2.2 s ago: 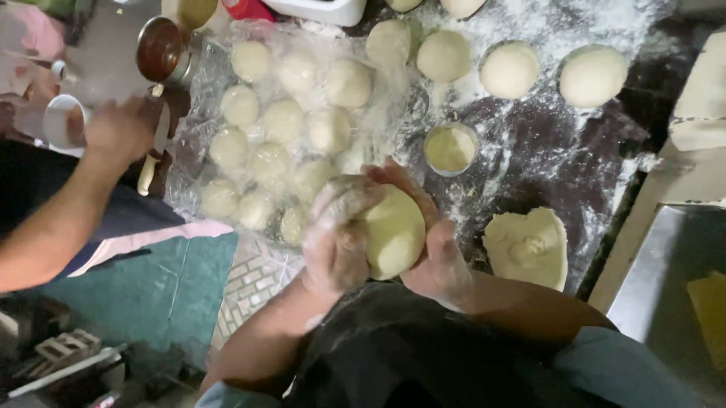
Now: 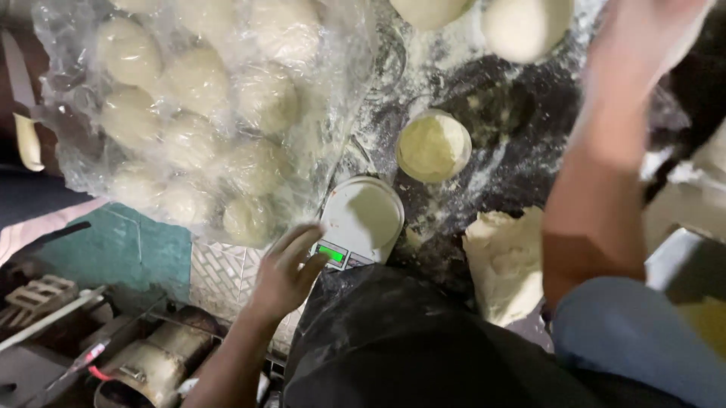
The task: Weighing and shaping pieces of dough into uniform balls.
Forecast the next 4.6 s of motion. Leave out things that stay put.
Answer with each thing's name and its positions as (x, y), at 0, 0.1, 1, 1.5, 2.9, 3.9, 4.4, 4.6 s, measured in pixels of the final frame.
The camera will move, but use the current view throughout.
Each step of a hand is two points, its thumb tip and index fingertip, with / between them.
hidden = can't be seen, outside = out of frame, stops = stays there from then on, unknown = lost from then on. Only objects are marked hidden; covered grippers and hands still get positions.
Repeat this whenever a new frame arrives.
irregular lump of bulk dough: (506, 263) (506, 263) (506, 263) (580, 296) (562, 306) outside stops
pale dough portion: hidden hidden hidden hidden hidden (469, 397) (449, 327) (456, 278)
left hand: (326, 257)/(320, 232) (349, 254)/(342, 224) (528, 175)/(560, 174) (576, 261)/(577, 236) (555, 301)/(577, 270) (496, 319)/(500, 266) (454, 260)/(465, 196) (444, 223)/(473, 195)

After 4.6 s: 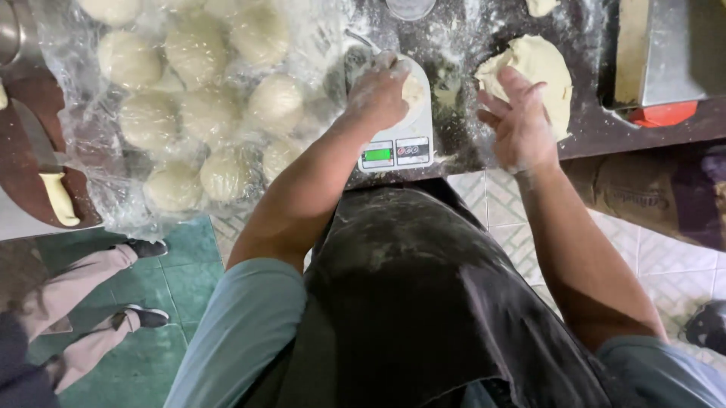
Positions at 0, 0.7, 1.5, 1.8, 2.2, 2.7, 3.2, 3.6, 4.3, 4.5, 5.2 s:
irregular lump of bulk dough: (533, 79) (533, 79) (543, 66) (558, 75) (526, 84) (499, 84) (530, 103) stops
pale dough portion: (404, 91) (389, 86) (389, 86) (389, 86) (389, 86) (369, 94) (370, 97) (370, 97) (364, 83) (380, 104) (430, 66)
left hand: (396, 100)/(401, 59) (343, 114)/(330, 96) (464, 124)/(457, 100) (499, 106)/(490, 79) (470, 132)/(480, 120) (373, 105)/(361, 87) (346, 88)/(334, 79) (342, 123)/(333, 113) (370, 101)/(360, 57) (377, 95)/(367, 50) (405, 99)/(365, 26)
right hand: (545, 79)/(508, 68) (572, 98)/(539, 103) (493, 93)/(493, 72) (494, 112)/(498, 78) (484, 115)/(475, 72) (474, 124)/(484, 93) (498, 139)/(509, 123) (508, 136)/(516, 122) (451, 136)/(462, 102) (383, 137)/(389, 54) (447, 25)/outside

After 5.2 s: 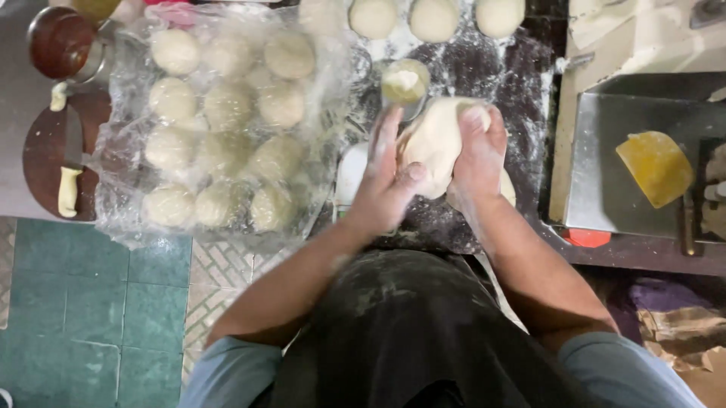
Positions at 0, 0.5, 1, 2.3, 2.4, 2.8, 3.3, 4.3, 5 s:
pale dough portion: (437, 144) (386, 180) (374, 208) (373, 373) (361, 355) (346, 332) (314, 331) (538, 148) (479, 4)
left hand: (418, 160)/(397, 113) (358, 191)/(365, 145) (334, 236)/(342, 173) outside/(394, 351) outside/(361, 335) outside/(332, 325) (278, 349)/(316, 282) (472, 137)/(475, 131) (342, 230)/(327, 214)
right hand: (450, 123)/(443, 107) (421, 138)/(411, 123) (410, 167)/(401, 156) (436, 305)/(352, 232) (399, 301)/(331, 222) (439, 274)/(354, 207) (377, 315)/(334, 234) (606, 165)/(544, 87) outside

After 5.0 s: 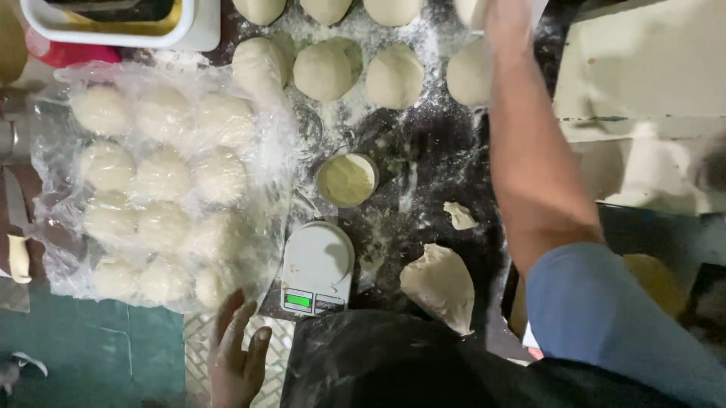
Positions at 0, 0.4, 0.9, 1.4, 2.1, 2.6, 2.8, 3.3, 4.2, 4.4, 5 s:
irregular lump of bulk dough: (440, 284) (440, 284) (440, 284) (431, 275) (436, 276) (373, 311) (381, 303) (378, 267) (405, 273) stops
small dough scrap: (459, 215) (459, 215) (446, 199) hidden hidden hidden hidden hidden hidden hidden hidden
pale dough portion: hidden hidden hidden hidden hidden hidden hidden hidden (332, 270) (308, 227) (326, 213)
left hand: (266, 329)/(253, 305) (271, 317)/(260, 293) (289, 302)/(282, 281) (390, 292)/(385, 260) (418, 273)/(419, 246) (384, 305)/(403, 249) (386, 312)/(394, 241) (348, 300)/(372, 238) (335, 313)/(331, 241) (323, 244)/(306, 205) (280, 218)/(276, 202)
right hand: outside (460, 55)/(466, 45) (449, 185)/(450, 185) (433, 231)/(445, 206) (456, 263)/(456, 221) (375, 367)/(420, 276) (358, 328)/(388, 257) (387, 259)/(404, 226) (366, 260)/(356, 201) (399, 251)/(410, 188) (416, 277)/(434, 252)

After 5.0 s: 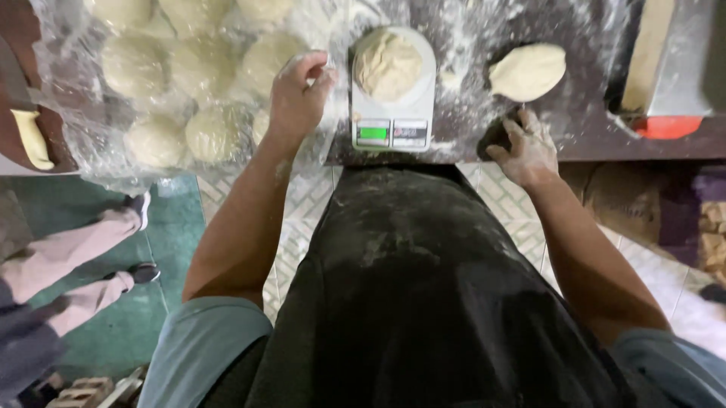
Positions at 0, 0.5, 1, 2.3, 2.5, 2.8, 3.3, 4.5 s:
irregular lump of bulk dough: (528, 71) (528, 71) (537, 71) (503, 95) (508, 87) stops
pale dough portion: (387, 65) (403, 62) (389, 65) (389, 69) (393, 69) (390, 56) (401, 54) (310, 125)
left hand: (334, 76)/(325, 59) (404, 67)/(399, 53) (420, 116)/(418, 96) (376, 78)/(379, 57) (374, 59)/(374, 56) (350, 33)/(354, 32) (400, 68)/(383, 21) (306, 131)/(283, 75)
right hand: (489, 150)/(506, 121) (479, 159)/(505, 118) (497, 92)/(519, 36) (517, 102)/(536, 71) (530, 118)/(549, 97) (534, 127)/(549, 108) (521, 132)/(549, 104) (371, 114)/(365, 52)

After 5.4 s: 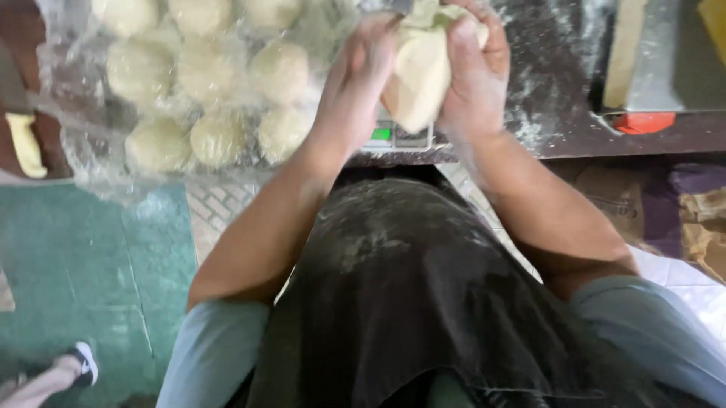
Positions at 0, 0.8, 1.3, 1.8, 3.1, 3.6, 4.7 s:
pale dough portion: (420, 68) (405, 118) (524, 183) outside outside outside hidden
left hand: (409, 57)/(413, 27) (319, 75)/(350, 46) (423, 139)/(456, 101) (639, 212)/(636, 121) outside outside unknown
right hand: (467, 34)/(446, 19) (479, 79)/(432, 43) (643, 116)/(536, 50) outside outside outside unknown

